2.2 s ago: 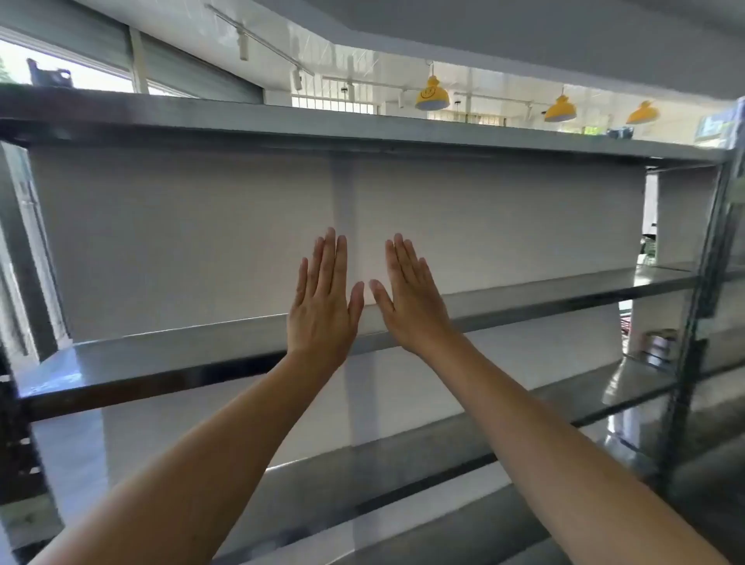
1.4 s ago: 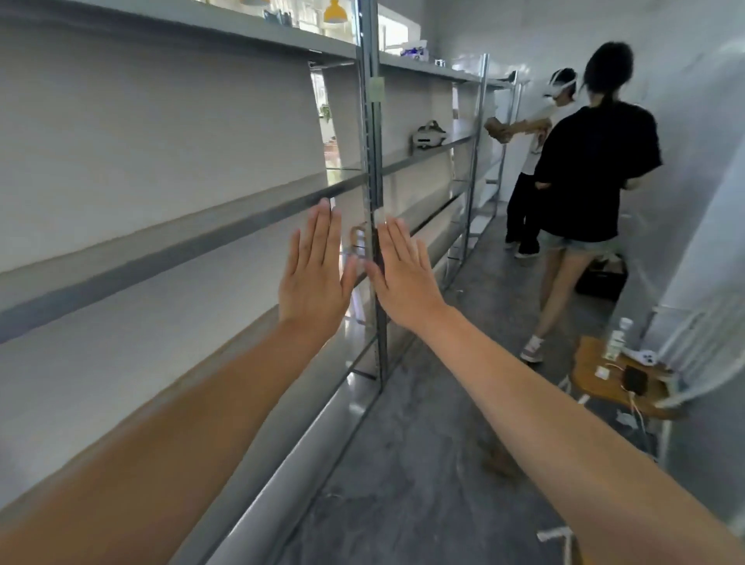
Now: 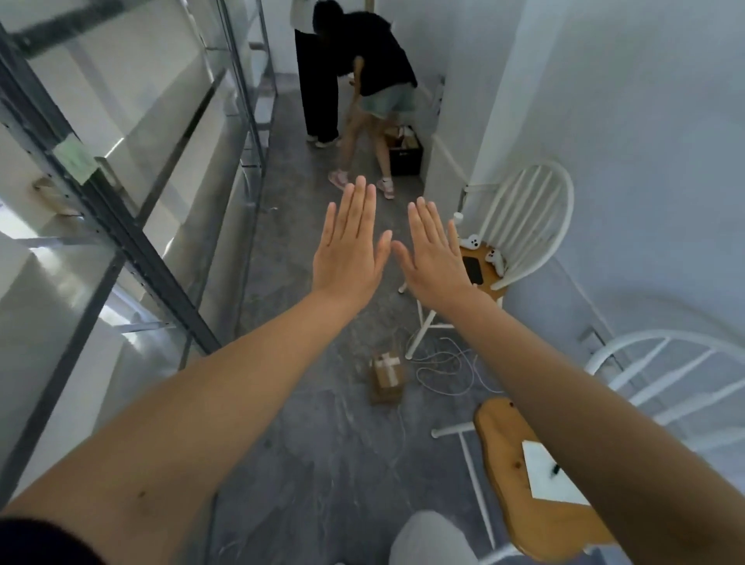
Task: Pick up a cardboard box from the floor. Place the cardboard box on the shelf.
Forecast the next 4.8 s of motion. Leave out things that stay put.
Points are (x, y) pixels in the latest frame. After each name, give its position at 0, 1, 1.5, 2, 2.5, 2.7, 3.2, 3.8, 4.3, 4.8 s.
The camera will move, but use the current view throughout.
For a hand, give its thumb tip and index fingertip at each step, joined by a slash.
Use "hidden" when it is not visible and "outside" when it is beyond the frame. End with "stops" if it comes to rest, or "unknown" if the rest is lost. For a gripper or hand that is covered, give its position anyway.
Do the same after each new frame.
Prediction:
small taped cardboard box with red print and green note: (388, 373) (388, 373) (388, 373) (388, 374) (389, 376) (389, 371) (387, 318) (364, 215) (268, 183) (40, 283)
left hand: (385, 229)/(365, 185) (398, 271)/(383, 258) (376, 339)/(369, 333) (374, 366)/(372, 371) (375, 376)/(382, 381) (374, 372)/(383, 372) (366, 315)/(371, 322) (336, 209)/(335, 214) (227, 194)/(244, 198) outside
right hand: (396, 239)/(415, 204) (415, 284)/(419, 272) (404, 338)/(408, 329) (399, 360)/(406, 360) (400, 363)/(400, 368) (400, 357)/(399, 363) (398, 299)/(395, 308) (390, 198)/(377, 205) (309, 157)/(294, 154) (95, 231)/(71, 250)

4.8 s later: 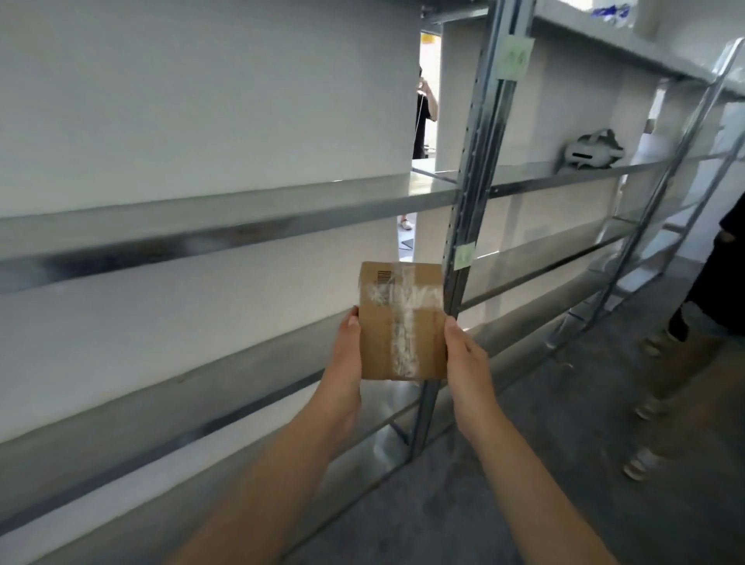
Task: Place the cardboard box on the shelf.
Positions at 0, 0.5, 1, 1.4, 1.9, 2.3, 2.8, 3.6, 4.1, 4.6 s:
small taped cardboard box with red print and green note: (402, 322) (246, 327) (147, 311) (130, 305) (120, 329) (119, 350) (67, 364) (72, 372) (84, 381) (88, 383)
left hand: (351, 316)/(379, 311) (185, 335)/(220, 319) (64, 326)/(103, 307) (58, 327)/(72, 306) (61, 373)/(7, 345) (38, 404)/(50, 373) outside outside/(17, 390) outside outside/(10, 396)
right hand: (449, 318)/(429, 317) (298, 308)/(276, 314) (202, 278)/(174, 287) (172, 283)/(151, 276) (181, 306)/(175, 290) (198, 319)/(176, 296) (133, 321)/(118, 299) (122, 326)/(132, 355) (150, 332)/(125, 361) (150, 331)/(112, 341)

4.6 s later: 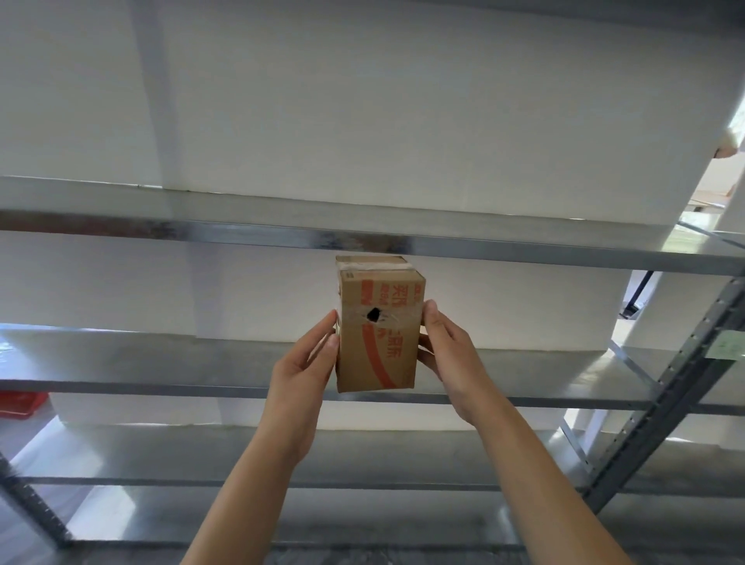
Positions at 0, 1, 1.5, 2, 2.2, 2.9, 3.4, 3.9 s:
small taped cardboard box with red print and green note: (380, 324) (377, 336) (359, 331) (367, 340) (368, 338) (343, 331) (342, 329) (349, 322)
left hand: (333, 338)/(339, 314) (325, 346)/(340, 333) (312, 357)/(328, 340) (318, 346)/(335, 328) (321, 349)/(335, 327) (290, 332)/(314, 338) (296, 338)/(309, 342) (317, 336)/(315, 342)
right hand: (426, 303)/(400, 302) (428, 326)/(405, 327) (401, 337)/(389, 320) (412, 327)/(398, 323) (409, 326)/(399, 310) (385, 340)/(377, 310) (380, 320)/(370, 321) (383, 317)/(377, 319)

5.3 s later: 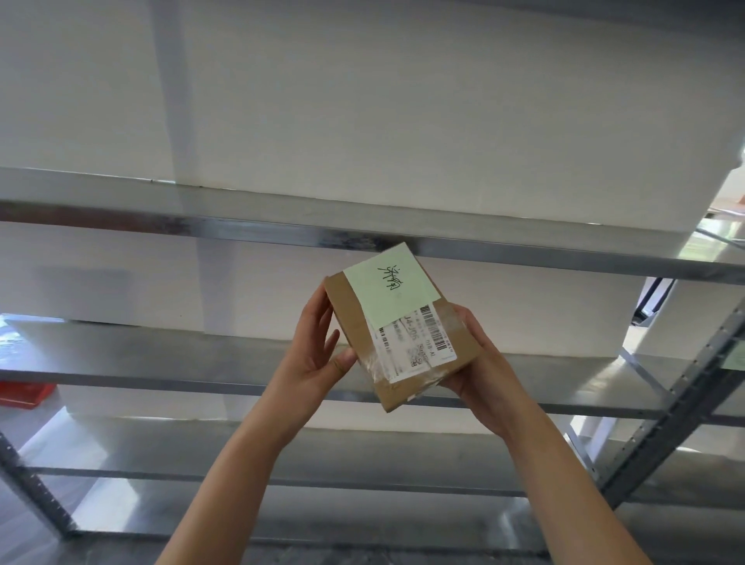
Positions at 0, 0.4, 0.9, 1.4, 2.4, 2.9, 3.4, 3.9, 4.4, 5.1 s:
small taped cardboard box with red print and green note: (399, 326) (401, 328) (379, 308) (372, 304) (245, 378) outside outside outside outside outside
left hand: (356, 350)/(334, 287) (383, 369)/(340, 323) (374, 358)/(322, 327) (325, 339)/(313, 335) (116, 463)/(126, 394) outside unknown
right hand: (449, 318)/(428, 309) (489, 291)/(428, 307) (438, 301)/(441, 296) (434, 311)/(423, 293) (325, 359)/(304, 336) (145, 374)/(109, 356) outside outside outside outside

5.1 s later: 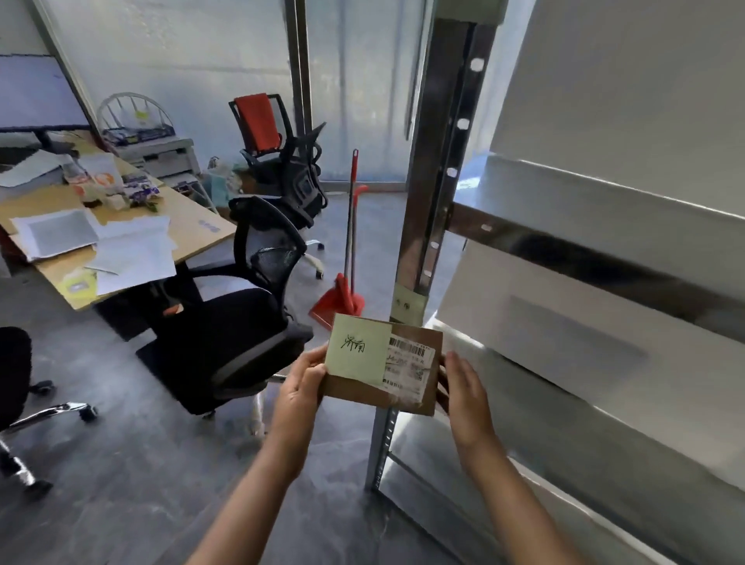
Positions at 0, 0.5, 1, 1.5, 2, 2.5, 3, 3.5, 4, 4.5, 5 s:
small taped cardboard box with red print and green note: (382, 363) (404, 388) (416, 399) (437, 412) (486, 409) (499, 402) (498, 387) (498, 390) (499, 386) (489, 381) (489, 381)
left hand: (324, 367)/(339, 348) (344, 364)/(362, 356) (354, 374)/(373, 367) (375, 385)/(390, 378) (426, 384)/(445, 376) (448, 373)/(464, 367) (459, 358)/(478, 349) (463, 359)/(479, 351) (467, 350)/(464, 335) (662, 445)/(668, 394) outside
right hand: (448, 354)/(425, 362) (447, 379)/(430, 388) (459, 393)/(442, 402) (484, 407)/(466, 415) (545, 413)/(525, 423) (558, 404)/(539, 411) (557, 386)/(540, 392) (558, 381)/(541, 398) (562, 385)/(566, 386) (728, 461)/outside unknown

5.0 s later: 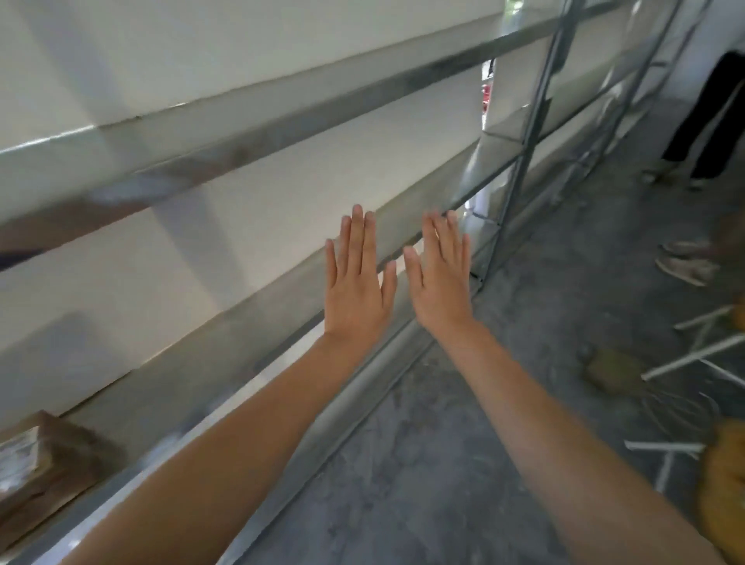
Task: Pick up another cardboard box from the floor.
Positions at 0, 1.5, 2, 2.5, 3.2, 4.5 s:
left hand: (387, 260)/(363, 219) (716, 187)/(714, 155) outside outside (732, 239)/(722, 232) (606, 349)/(598, 358)
right hand: (412, 247)/(431, 214) (728, 187)/outside outside outside (742, 244)/outside (638, 370)/(627, 380)

